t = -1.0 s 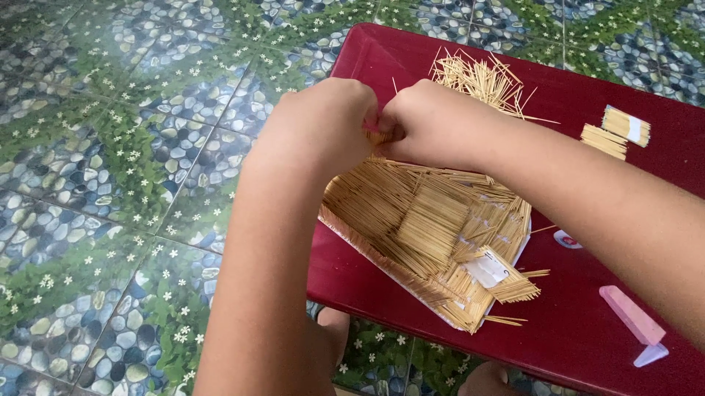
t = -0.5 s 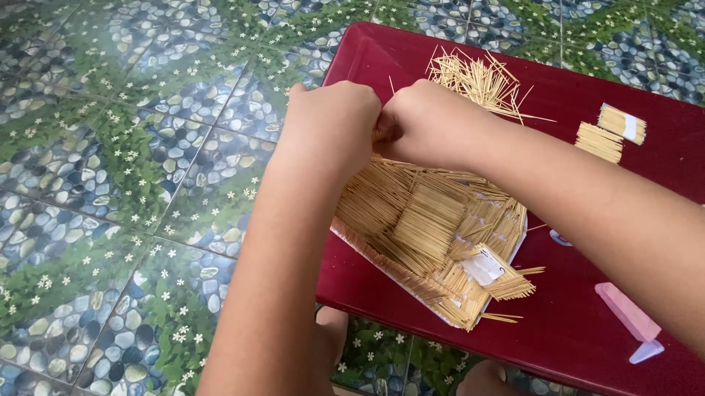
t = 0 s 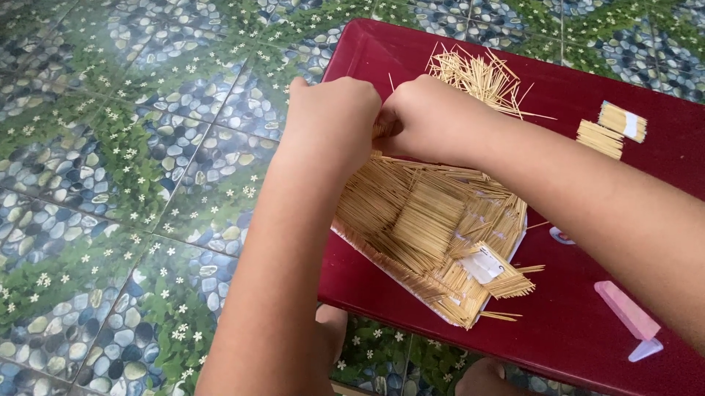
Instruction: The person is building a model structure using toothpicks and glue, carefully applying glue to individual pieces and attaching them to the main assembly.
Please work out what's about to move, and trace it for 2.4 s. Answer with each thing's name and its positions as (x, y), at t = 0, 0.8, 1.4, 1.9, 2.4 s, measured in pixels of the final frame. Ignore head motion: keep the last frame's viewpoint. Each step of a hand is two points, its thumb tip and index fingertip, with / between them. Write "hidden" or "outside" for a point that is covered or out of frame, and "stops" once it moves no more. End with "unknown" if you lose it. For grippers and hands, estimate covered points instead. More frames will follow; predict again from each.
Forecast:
left hand: (356, 134)/(361, 129) (343, 130)/(355, 144) (340, 130)/(353, 142) (354, 131)/(352, 141) (367, 123)/(398, 118)
right hand: (374, 151)/(386, 148) (378, 150)/(397, 152) (379, 152)/(402, 156) (430, 119)/(416, 115) outside

